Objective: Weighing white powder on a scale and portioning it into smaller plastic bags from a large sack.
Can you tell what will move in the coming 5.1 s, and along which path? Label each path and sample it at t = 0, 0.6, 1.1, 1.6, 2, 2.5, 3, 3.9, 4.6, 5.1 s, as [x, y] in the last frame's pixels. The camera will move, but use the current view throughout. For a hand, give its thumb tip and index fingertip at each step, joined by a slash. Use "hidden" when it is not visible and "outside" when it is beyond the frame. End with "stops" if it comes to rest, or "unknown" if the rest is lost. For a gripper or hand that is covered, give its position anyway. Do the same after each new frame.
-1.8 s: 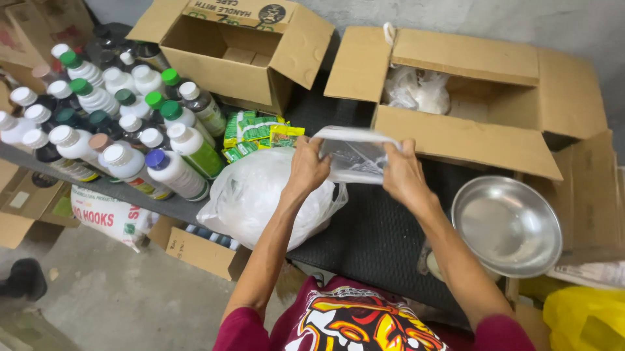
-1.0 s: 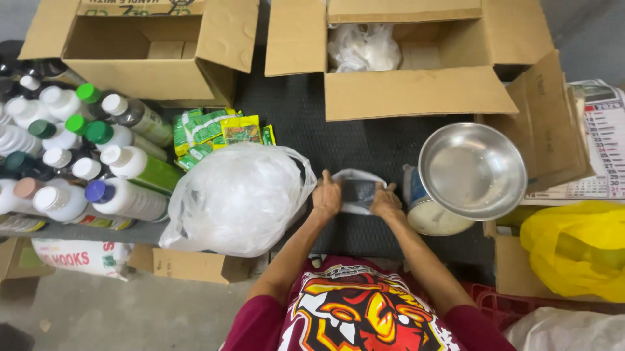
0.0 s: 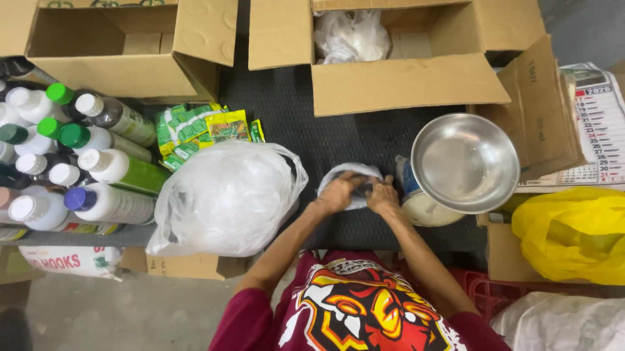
small clear plastic bag: [352, 184] [346, 172] [354, 180] [364, 178] [335, 184] stops
left hand: [349, 194]/[362, 182] [320, 181]/[315, 178] [333, 180]/[325, 174] [372, 180]/[371, 172] [452, 154]/[457, 138] [488, 175]/[502, 145] outside outside outside outside
right hand: [368, 193]/[371, 175] [336, 199]/[327, 185] [350, 188]/[345, 176] [379, 192]/[382, 183] [474, 169]/[479, 153] [485, 187]/[493, 169] outside outside outside outside

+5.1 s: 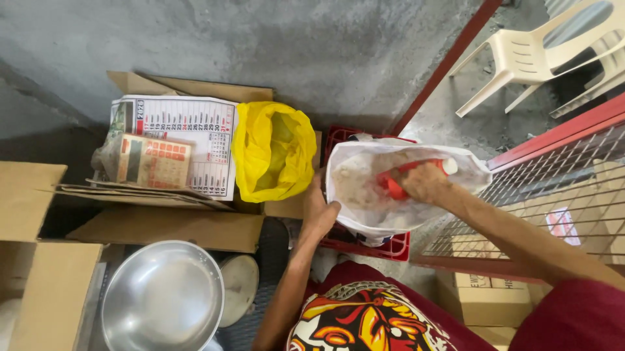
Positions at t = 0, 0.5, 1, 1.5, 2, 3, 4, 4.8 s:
red plastic scoop: [408, 177] [400, 159] [392, 163] [382, 186] [360, 197] [376, 166] [351, 178] [362, 167]
left hand: [335, 201]/[328, 167] [329, 192]/[321, 179] [332, 198]/[308, 174] [328, 209]/[323, 183] [330, 207]/[330, 181] [315, 171]/[312, 175] [317, 168]/[310, 156] [304, 176]/[294, 155]
right hand: [408, 177]/[397, 167] [391, 168]/[388, 158] [397, 172]/[376, 161] [389, 195]/[378, 176] [370, 209]/[367, 186] [374, 169]/[371, 150] [362, 190]/[364, 164] [377, 183]/[386, 156]

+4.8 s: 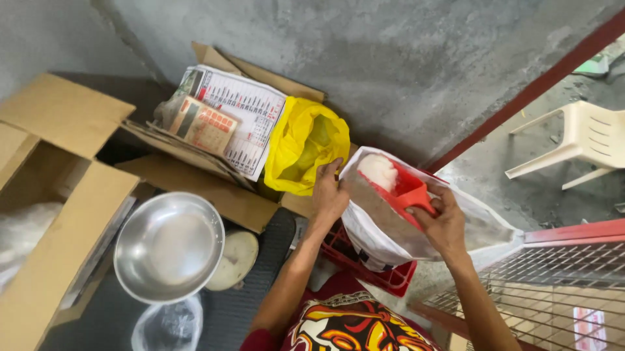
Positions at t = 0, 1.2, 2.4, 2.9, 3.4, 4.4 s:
red plastic scoop: [398, 190] [232, 260] [164, 328] [160, 327] [166, 336] [158, 337]
left hand: [342, 180]/[339, 159] [132, 337]/[114, 325] outside outside/[158, 349] [166, 349]/[165, 343] [158, 339]/[155, 338]
right hand: [409, 209]/[425, 186] [268, 270]/[265, 237] [159, 337]/[141, 336] [155, 337]/[140, 339] [178, 340]/[162, 333] [167, 334]/[149, 331]

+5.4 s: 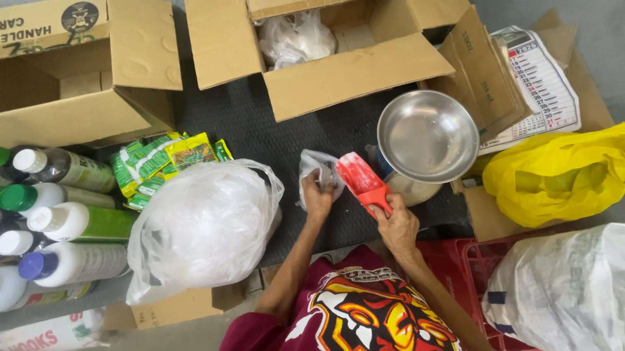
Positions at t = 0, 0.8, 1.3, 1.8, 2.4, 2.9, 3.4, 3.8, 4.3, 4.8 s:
small clear plastic bag: [320, 176] [318, 183] [328, 167] [422, 115] [451, 146] [433, 160] stops
red plastic scoop: [365, 184] [359, 188] [412, 182] [548, 188] outside outside outside [567, 321] [561, 307] [549, 299]
left hand: [330, 183]/[317, 170] [322, 180]/[318, 177] [336, 159]/[340, 154] [439, 99]/[441, 93] [503, 165]/[497, 144] [578, 329]/outside [622, 306]/outside [540, 273]/[545, 259] [543, 275]/[548, 274] [548, 274]/[558, 267]
right hand: [371, 206]/[387, 199] [368, 211]/[382, 203] [432, 218]/[448, 207] [552, 233]/[589, 237] outside outside outside/[624, 333] [555, 329]/[558, 318] [550, 320]/[569, 310] [546, 311]/[567, 310]

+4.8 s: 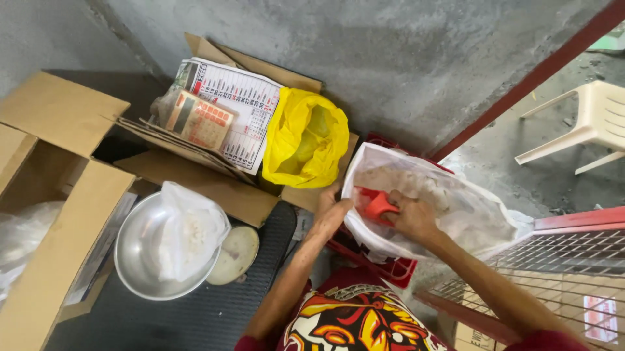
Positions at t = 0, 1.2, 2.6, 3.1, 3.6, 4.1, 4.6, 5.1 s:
small clear plastic bag: [189, 232] [189, 232] [189, 232] [186, 230] [190, 210] [192, 214] stops
red plastic scoop: [376, 206] [405, 187] [409, 177] [321, 187] [217, 215] [189, 213] [172, 207] [174, 226]
left hand: [351, 201]/[354, 187] [349, 182]/[337, 163] [319, 192]/[312, 170] [210, 220]/[167, 203] [143, 231]/[155, 226] [135, 233]/[147, 224] [145, 229]/[158, 220] [152, 231]/[163, 223]
right hand: [382, 216]/[390, 200] [422, 209]/[434, 206] [428, 206]/[441, 203] [355, 208]/[365, 199] [250, 216]/[248, 196] [195, 220]/[175, 219] [174, 210]/[153, 209] [195, 219]/[169, 204]

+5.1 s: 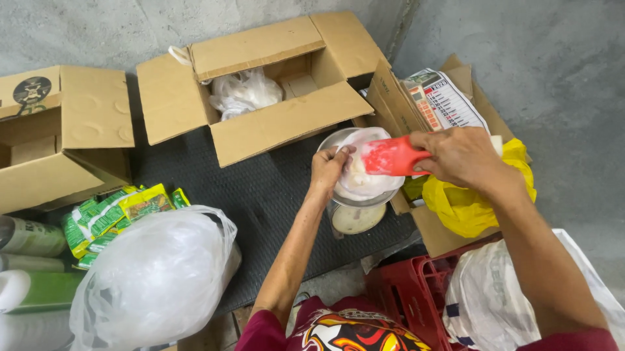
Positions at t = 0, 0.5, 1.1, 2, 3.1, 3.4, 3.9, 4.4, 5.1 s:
small clear plastic bag: [365, 166] [372, 170] [372, 169] [367, 162] [383, 156] [372, 156] stops
red plastic scoop: [398, 157] [397, 152] [395, 148] [399, 150] [464, 169] [574, 239] [563, 322] [548, 295] [533, 290]
left hand: [347, 150]/[354, 152] [368, 160]/[373, 148] [350, 154]/[355, 146] [343, 152]/[350, 141] [380, 152]/[375, 124] [476, 212]/[488, 195] [512, 274]/[532, 245] [495, 273]/[511, 243] [487, 275]/[508, 250]
right hand: [417, 165]/[413, 142] [404, 155]/[414, 136] [413, 153]/[416, 131] [421, 155]/[421, 136] [481, 198]/[501, 192] [596, 279]/outside [566, 326]/[576, 333] [540, 288]/[542, 278] [534, 302]/[527, 289]

